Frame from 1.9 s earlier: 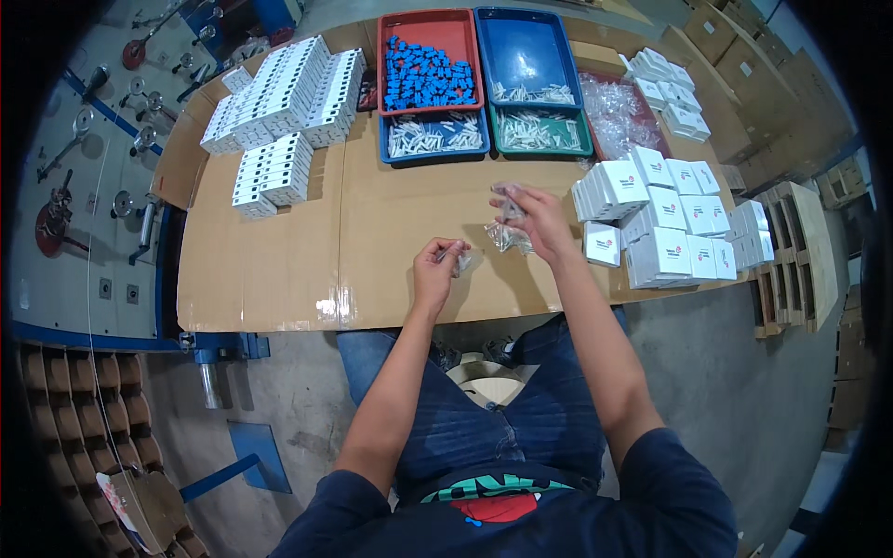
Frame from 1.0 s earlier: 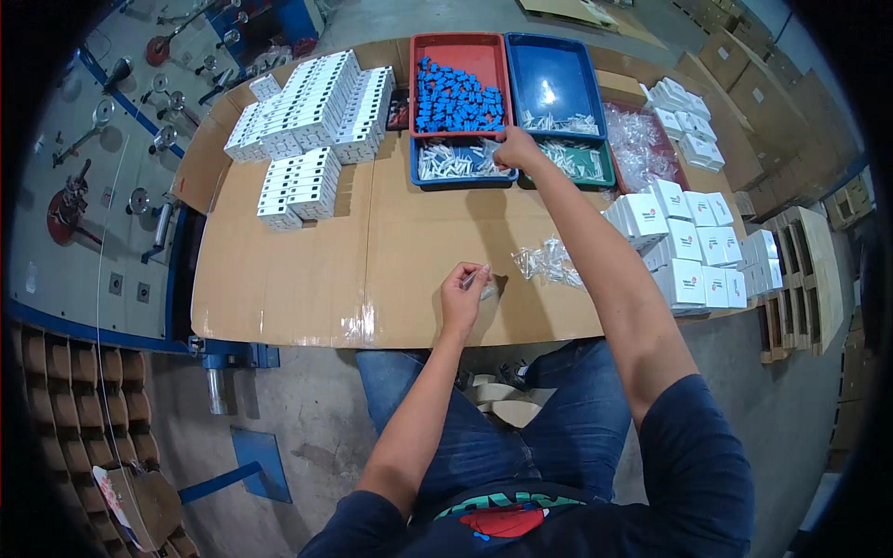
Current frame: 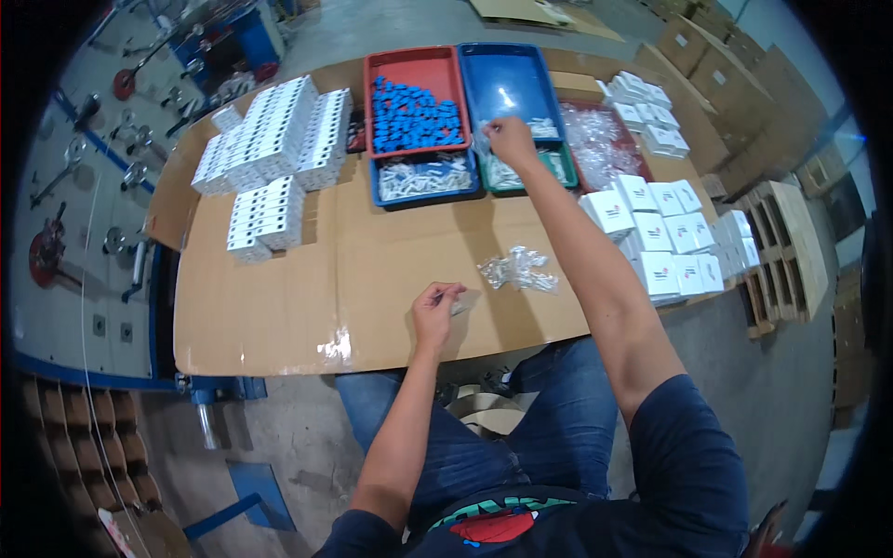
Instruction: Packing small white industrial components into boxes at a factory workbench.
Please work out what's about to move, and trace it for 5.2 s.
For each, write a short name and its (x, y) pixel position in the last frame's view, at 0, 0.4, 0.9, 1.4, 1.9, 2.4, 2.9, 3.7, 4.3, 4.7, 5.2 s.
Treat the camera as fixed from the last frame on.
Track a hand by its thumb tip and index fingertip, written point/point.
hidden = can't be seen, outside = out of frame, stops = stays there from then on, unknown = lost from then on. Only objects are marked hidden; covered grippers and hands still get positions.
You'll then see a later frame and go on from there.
small clear bag of white parts: (483, 138) (612, 133) hidden hidden hidden hidden hidden hidden hidden hidden hidden
small clear bag of white parts: (458, 301) (445, 306) (484, 302) (523, 319) (452, 177) (444, 170) (450, 167) (443, 157) (434, 161) (454, 148) (615, 141)
left hand: (456, 284)/(460, 288) (434, 281)/(448, 283) (458, 290)/(474, 273) (503, 393)/(494, 370) (505, 439)/(505, 435) (524, 421)/(517, 423) (478, 311)/(483, 317) (436, 167)/(425, 169) (428, 164)/(425, 158) (422, 173)/(414, 162) (497, 280)/(484, 263)
right hand: (489, 129)/(491, 127) (607, 130)/(621, 136) (513, 287)/(503, 274) (525, 304)/(516, 308) (454, 184)/(453, 188) (442, 170)/(442, 168) (450, 159)/(446, 163) (448, 164)/(450, 138) (442, 166)/(442, 163) (462, 146)/(465, 148) (607, 134)/(613, 127)

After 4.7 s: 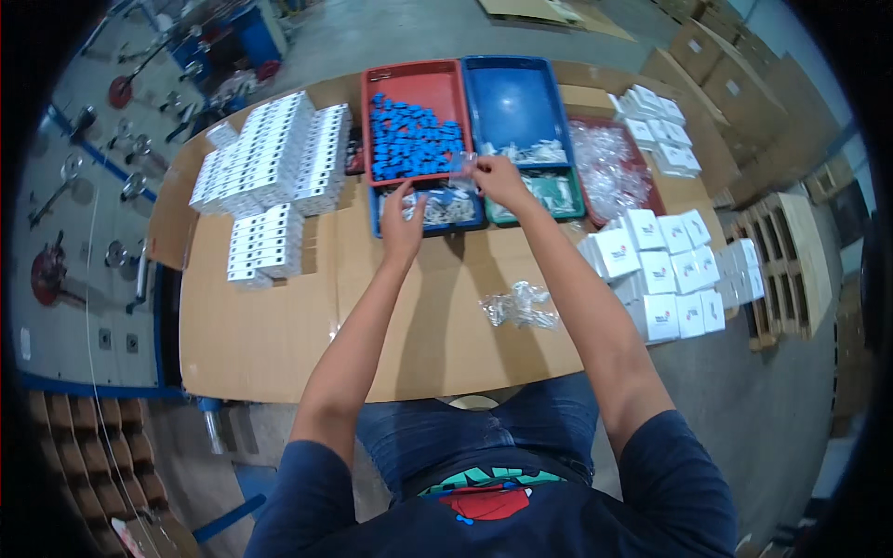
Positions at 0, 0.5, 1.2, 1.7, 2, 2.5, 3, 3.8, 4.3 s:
small clear bag of white parts: (462, 170) (630, 163) hidden hidden hidden hidden hidden hidden hidden
small clear bag of white parts: (494, 307) (501, 303) (491, 323) (528, 278) (555, 170) (539, 138) (542, 121) hidden hidden
left hand: (428, 199)/(420, 186) (502, 311)/(489, 292) (484, 310)/(485, 308) (451, 310)/(443, 300) (447, 319)/(442, 309) stops
right hand: (471, 168)/(474, 169) (622, 156)/(630, 147) (494, 316)/(484, 308) (529, 269)/(518, 267) (548, 161)/(546, 164) (523, 126)/(532, 130) (535, 113)/(541, 109) (551, 265)/(546, 256) (539, 288)/(539, 279)

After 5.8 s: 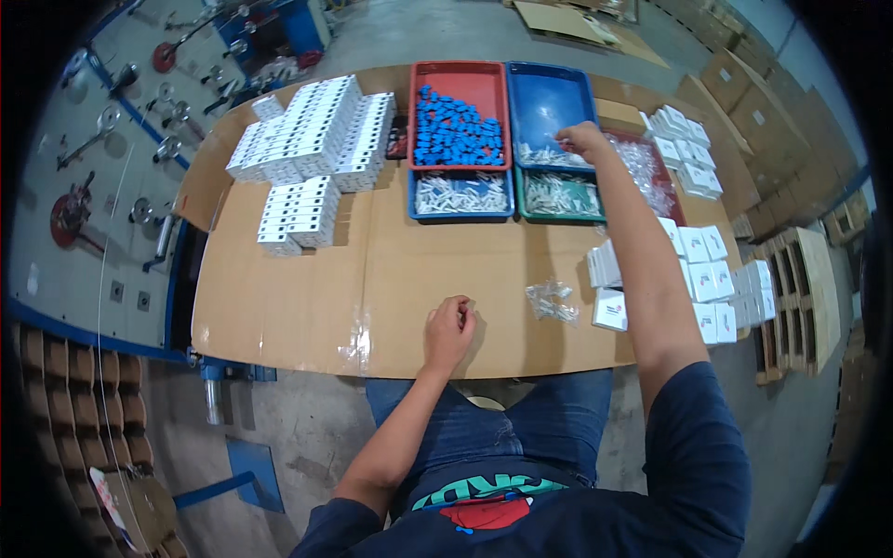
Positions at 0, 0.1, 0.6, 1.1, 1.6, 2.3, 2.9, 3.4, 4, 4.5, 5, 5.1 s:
small clear bag of white parts: (564, 148) (568, 142) (567, 140) (667, 156) hidden hidden hidden hidden hidden hidden hidden hidden
small clear bag of white parts: hidden hidden hidden hidden hidden (540, 318) (517, 315) (564, 191) (566, 143) (617, 152) hidden hidden
left hand: (471, 311)/(467, 302) (474, 311)/(470, 302) (470, 310)/(467, 302) (473, 311)/(471, 300) (471, 315)/(467, 302) (540, 331)/(541, 326) (523, 318)/(530, 316) (483, 315)/(473, 302) (489, 319)/(478, 306) (486, 321)/(475, 309) stops
right hand: (549, 129)/(556, 134) (552, 130)/(561, 132) (567, 133)/(570, 133) (648, 141)/(653, 139) (581, 290)/(580, 282) (556, 334)/(552, 318) (539, 306)/(519, 296) (564, 174)/(562, 176) (563, 147)/(570, 129) (612, 145)/(610, 148) (603, 173)/(598, 165) (563, 239)/(566, 233)

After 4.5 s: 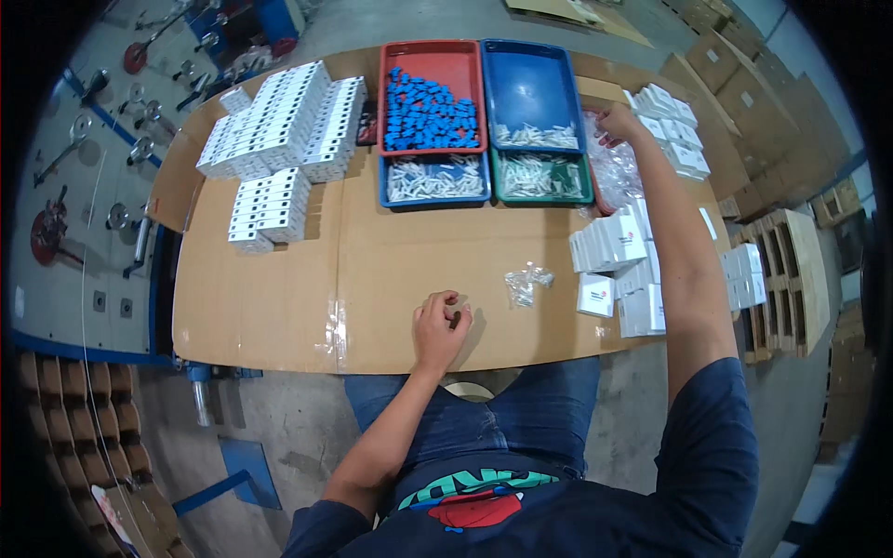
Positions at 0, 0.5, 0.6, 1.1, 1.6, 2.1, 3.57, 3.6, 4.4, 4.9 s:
small clear bag of white parts: (519, 289) (519, 289) (519, 289) (530, 296) (531, 301) (519, 279) (630, 136) (630, 136) hidden hidden
right hand: (598, 124)/(596, 127) (588, 154)/(583, 145) (546, 223)/(549, 216) (530, 291)/(528, 282) (540, 289)/(527, 284) (527, 251)/(522, 257) (624, 133)/(635, 129) (618, 139)/(627, 133) (555, 271)/(543, 269) (547, 272)/(536, 272)

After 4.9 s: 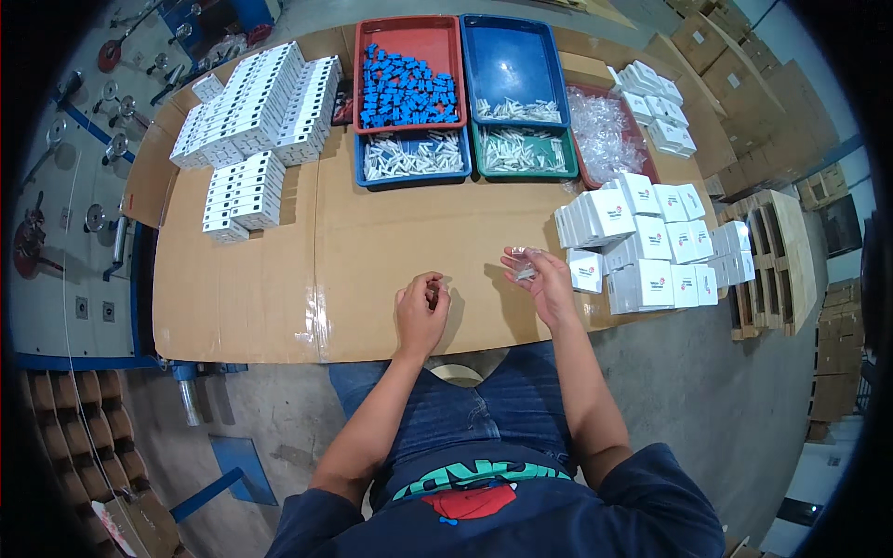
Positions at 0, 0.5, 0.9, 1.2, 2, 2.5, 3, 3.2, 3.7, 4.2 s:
small clear bag of white parts: (525, 265) (521, 262) (522, 194) (523, 125) (525, 123) (528, 124) (526, 125) (525, 126) (529, 128) (609, 116)
right hand: (531, 249)/(519, 249) (524, 241)/(524, 243) (517, 170)/(515, 178) (514, 115)/(514, 118) (527, 121)/(527, 114) (534, 123)/(529, 118) (528, 122)/(533, 123) (527, 126)/(531, 123) (525, 131)/(530, 129) (602, 117)/(606, 117)

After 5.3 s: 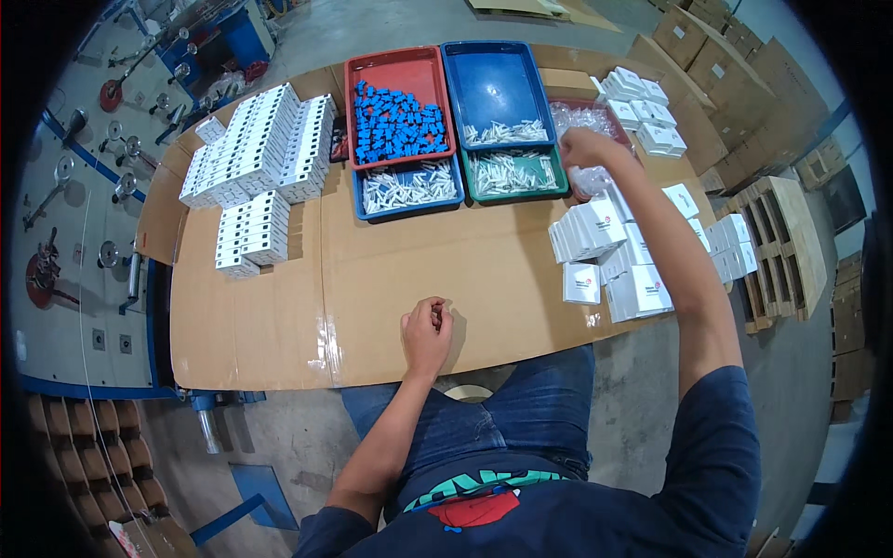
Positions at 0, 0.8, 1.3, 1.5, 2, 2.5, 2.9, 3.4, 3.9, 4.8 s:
left hand: (446, 311)/(443, 303) (441, 310)/(437, 299) (508, 318)/(496, 288) (579, 275)/(552, 220) (592, 253)/(580, 193) (588, 246)/(583, 191) (588, 245)/(582, 185) (502, 302)/(487, 270) (396, 414)/(381, 396) (389, 411)/(381, 396)
right hand: (565, 165)/(572, 161) (582, 283)/(581, 275) (566, 315)/(567, 304) (554, 321)/(555, 313) (567, 313)/(572, 305) (568, 305)/(573, 303) (569, 301)/(573, 297) (532, 313)/(534, 301) (312, 269)/(310, 242) (269, 218)/(264, 185)

